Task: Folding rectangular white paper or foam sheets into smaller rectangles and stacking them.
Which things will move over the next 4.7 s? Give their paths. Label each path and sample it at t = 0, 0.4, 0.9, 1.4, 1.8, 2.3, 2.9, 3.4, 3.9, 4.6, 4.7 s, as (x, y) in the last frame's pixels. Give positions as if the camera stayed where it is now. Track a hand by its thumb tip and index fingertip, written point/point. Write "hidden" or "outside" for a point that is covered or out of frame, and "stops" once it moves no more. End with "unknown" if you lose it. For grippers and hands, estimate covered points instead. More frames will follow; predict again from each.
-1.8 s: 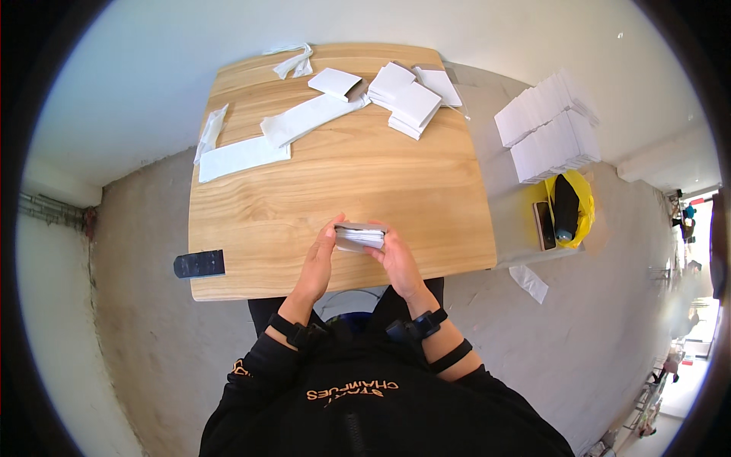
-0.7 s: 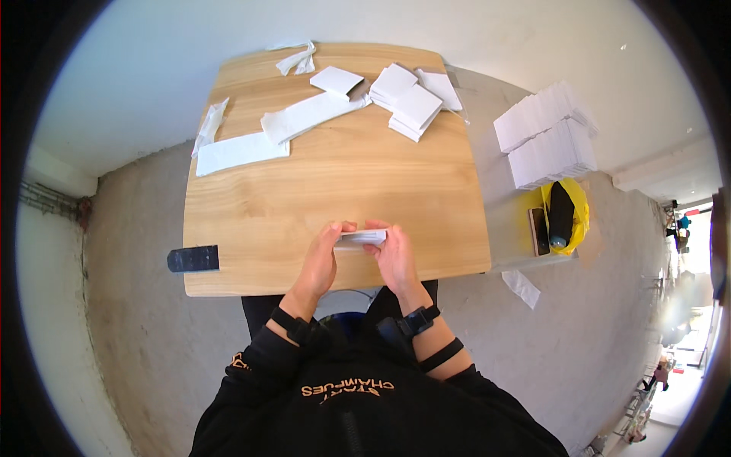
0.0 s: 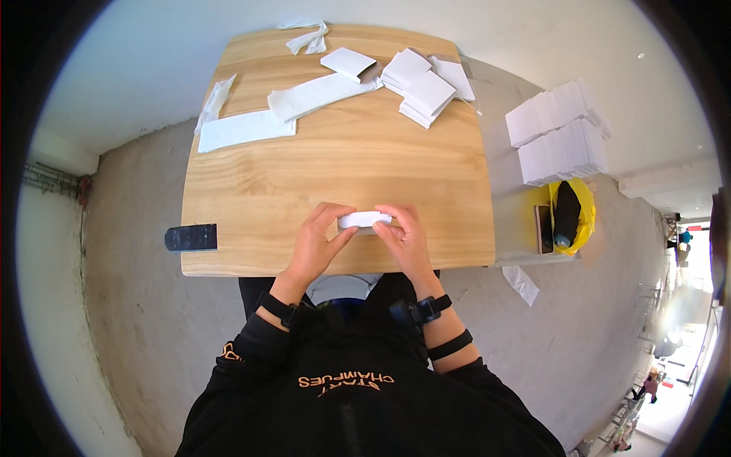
left hand: (353, 230)/(352, 211) (353, 226)/(351, 211) (351, 222)/(351, 209) (342, 222)/(345, 211) (343, 224)/(347, 214) (342, 223)/(346, 213) (343, 224)/(343, 217) (344, 226)/(345, 220) (353, 247)/(358, 211) (357, 262)/(366, 223) (359, 260)/(369, 219)
right hand: (376, 225)/(378, 208) (376, 222)/(378, 209) (380, 217)/(379, 204) (383, 218)/(379, 208) (383, 225)/(382, 215) (383, 223)/(382, 215) (385, 230)/(385, 221) stops

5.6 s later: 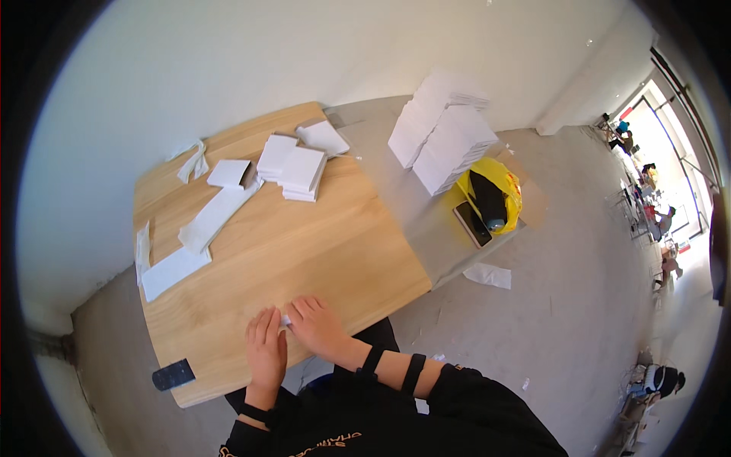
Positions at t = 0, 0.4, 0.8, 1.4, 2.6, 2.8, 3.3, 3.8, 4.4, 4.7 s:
small white paper packet: (286, 321) (314, 286) (443, 191) (381, 255) (386, 259) (392, 251) (481, 123) (475, 121) (466, 121) (466, 121)
left hand: (280, 335)/(275, 313) (266, 338)/(258, 320) (250, 361)/(248, 353) (258, 365)/(255, 359) (261, 363)/(257, 355) (261, 362)/(258, 354) (260, 361)/(256, 354) (259, 361)/(255, 354) (254, 362)/(253, 357) (235, 405)/(232, 398)
right hand: (293, 322)/(290, 306) (342, 287)/(341, 277) (465, 206)/(478, 189) (387, 269)/(386, 257) (395, 262)/(400, 246) (405, 251)/(412, 240) (490, 131)/(492, 134) (478, 133)/(484, 139) (427, 210)/(425, 219) (383, 370)/(381, 376)

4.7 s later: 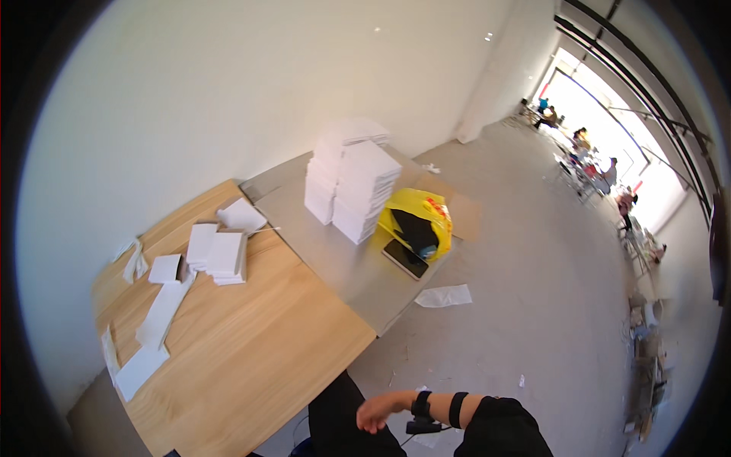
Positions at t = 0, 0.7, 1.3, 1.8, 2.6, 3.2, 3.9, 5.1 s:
stack of long white sheets: (142, 370) (142, 370) (142, 370) (142, 370) (142, 370) (148, 362) (174, 402) (228, 335)
left hand: outside outside outside outside (130, 381)/(121, 390) (133, 386)/(129, 389) (168, 437)/(163, 435) (201, 359)/(194, 359)
right hand: (359, 420)/(360, 425) (367, 428)/(370, 428) (380, 415)/(379, 410) (385, 391)/(383, 390) (361, 421)/(358, 409) (359, 417)/(359, 409) (350, 417)/(345, 406) (269, 315)/(274, 306)

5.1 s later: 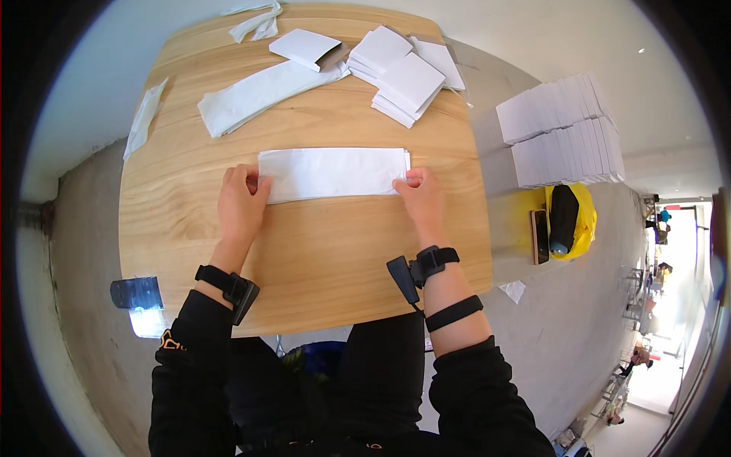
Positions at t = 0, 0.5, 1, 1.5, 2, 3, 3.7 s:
long white sheet: hidden (338, 175) (353, 237) (325, 255) (325, 253) (322, 257) (336, 270)
long white sheet: hidden hidden (353, 237) (325, 255) (325, 253) (322, 257) (304, 257)
left hand: (270, 180)/(258, 173) (270, 195)/(254, 170) (341, 298)/(326, 244) (319, 320)/(295, 279) (366, 288)/(370, 256) (376, 274)/(370, 268) (266, 257)/(273, 250)
right hand: (397, 183)/(409, 176) (407, 188)/(411, 185) (412, 258)/(409, 257) (390, 263)/(388, 263) (393, 260)/(391, 259) (385, 275)/(387, 267) (401, 266)/(402, 264)

